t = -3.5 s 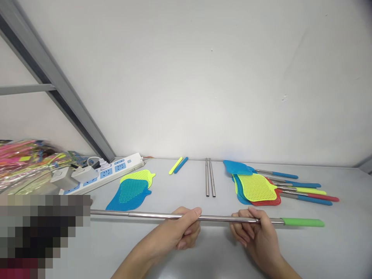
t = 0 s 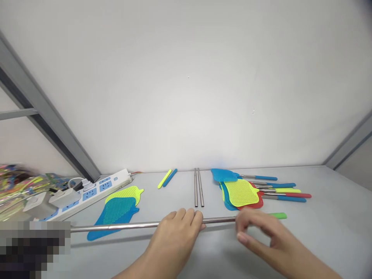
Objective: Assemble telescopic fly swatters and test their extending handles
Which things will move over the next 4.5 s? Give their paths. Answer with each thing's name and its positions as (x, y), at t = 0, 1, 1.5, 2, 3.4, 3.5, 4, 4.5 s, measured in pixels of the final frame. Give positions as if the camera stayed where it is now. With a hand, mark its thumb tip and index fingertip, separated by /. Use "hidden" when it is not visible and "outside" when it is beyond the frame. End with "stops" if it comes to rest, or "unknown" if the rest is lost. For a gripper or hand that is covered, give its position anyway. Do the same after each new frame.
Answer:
green telescopic fly swatter: (139, 226) (117, 255) (117, 261) (119, 260) (129, 245) (130, 248) (125, 267) (128, 250)
left hand: (197, 223)/(196, 227) (210, 276)/outside outside outside (199, 258)/(191, 261) (194, 257)/(188, 264) (204, 273)/(200, 276) (209, 271)/(203, 275)

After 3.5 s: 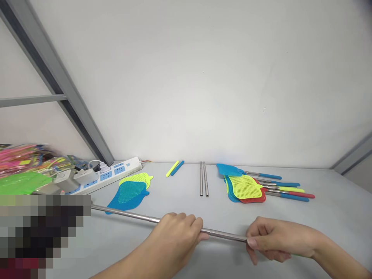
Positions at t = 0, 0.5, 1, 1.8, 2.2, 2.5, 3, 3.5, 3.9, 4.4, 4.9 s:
green telescopic fly swatter: (145, 219) (142, 233) (144, 221) (144, 226) (146, 229) (146, 231) (148, 234) (150, 230) (148, 222) (149, 210) (143, 217)
left hand: (200, 233)/(194, 237) (208, 247)/(205, 249) (213, 245)/(207, 248) (223, 245)/(209, 250) (225, 246)/(211, 254) (223, 243)/(212, 255) (219, 242)/(212, 257) (216, 240)/(213, 254) (211, 236)/(207, 243) (211, 217)/(198, 224) (216, 217)/(203, 231)
right hand: (249, 238)/(256, 263) (250, 249)/(260, 271) (246, 246)/(268, 266) (242, 255)/(265, 271) (235, 252)/(258, 271) (229, 248)/(253, 268) (224, 248)/(241, 264) (224, 247)/(241, 265) (229, 233)/(232, 253) (232, 217)/(236, 235) (235, 214)/(242, 233)

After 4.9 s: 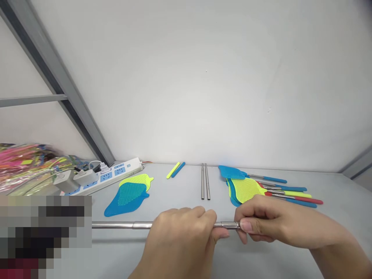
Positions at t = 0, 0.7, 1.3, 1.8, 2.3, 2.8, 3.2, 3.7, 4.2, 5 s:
green telescopic fly swatter: (139, 225) (142, 216) (141, 217) (143, 229) (142, 234) (147, 231) (144, 222) (140, 211) (146, 212) (147, 210)
left hand: (218, 226)/(204, 241) (215, 219)/(199, 233) (204, 217)/(195, 234) (196, 232)/(208, 235) (203, 236)/(209, 237) (209, 236)/(211, 239) (212, 224)/(199, 235) (202, 219)/(186, 233) (210, 216)/(201, 227) (211, 216)/(201, 228)
right hand: (239, 224)/(247, 245) (220, 220)/(224, 239) (233, 223)/(232, 233) (233, 226)/(234, 240) (231, 228)/(234, 244) (225, 229)/(228, 244) (230, 223)/(239, 239) (234, 218)/(241, 234) (241, 216)/(251, 234) (236, 214)/(251, 233)

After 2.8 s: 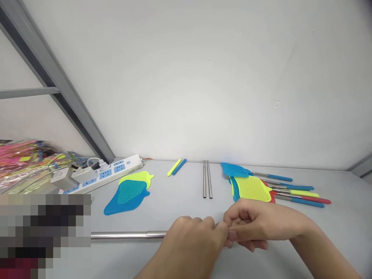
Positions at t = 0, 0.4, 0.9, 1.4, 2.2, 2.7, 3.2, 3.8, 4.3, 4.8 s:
green telescopic fly swatter: (146, 235) (143, 226) (138, 215) (145, 216) (146, 214) (148, 216) (149, 218) (150, 221) (147, 216) (139, 213)
left hand: (213, 240)/(215, 243) (216, 228)/(202, 240) (205, 223)/(188, 237) (215, 221)/(205, 233) (215, 220)/(205, 234) (215, 223)/(209, 234) (213, 225)/(210, 235) (209, 225)/(211, 238) (209, 226)/(208, 236) (196, 220)/(188, 235)
right hand: (231, 235)/(234, 250) (236, 228)/(246, 245) (240, 223)/(248, 239) (248, 221)/(259, 240) (243, 218)/(259, 240) (234, 221)/(249, 241) (233, 222)/(248, 242) (230, 223)/(244, 242) (232, 218)/(243, 242) (240, 228)/(241, 243)

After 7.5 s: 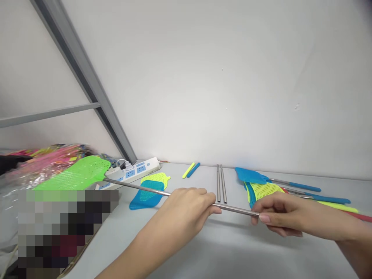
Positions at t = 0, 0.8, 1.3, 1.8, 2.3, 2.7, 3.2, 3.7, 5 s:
green telescopic fly swatter: (166, 194) (170, 197) (172, 208) (172, 210) (174, 216) (176, 217) (175, 196) (166, 190) (173, 210)
left hand: (218, 209)/(205, 217) (225, 210)/(215, 217) (219, 217)/(224, 226) (225, 219)/(226, 231) (230, 225)/(228, 234) (230, 226)/(230, 233) (229, 213)/(216, 219) (208, 202)/(196, 212) (206, 237)/(218, 237)
right hand: (261, 217)/(257, 225) (265, 218)/(274, 235) (263, 220)/(275, 241) (259, 222)/(270, 246) (254, 222)/(263, 252) (254, 222)/(261, 252) (256, 219)/(266, 231) (247, 214)/(256, 227) (241, 229)/(255, 243)

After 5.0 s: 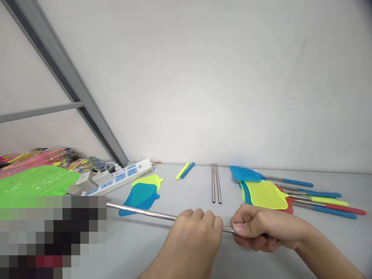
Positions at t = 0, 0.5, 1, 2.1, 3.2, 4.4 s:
green telescopic fly swatter: (163, 216) (164, 217) (168, 230) (166, 208) (154, 205) (162, 212)
left hand: (199, 243)/(211, 243) (208, 242)/(216, 244) (222, 236)/(228, 251) (195, 214)/(186, 228) (194, 218)/(210, 214) (209, 221)/(216, 226)
right hand: (235, 234)/(250, 248) (235, 233)/(250, 251) (236, 240)/(254, 261) (265, 225)/(257, 224) (268, 230)/(266, 239) (258, 236)/(262, 248)

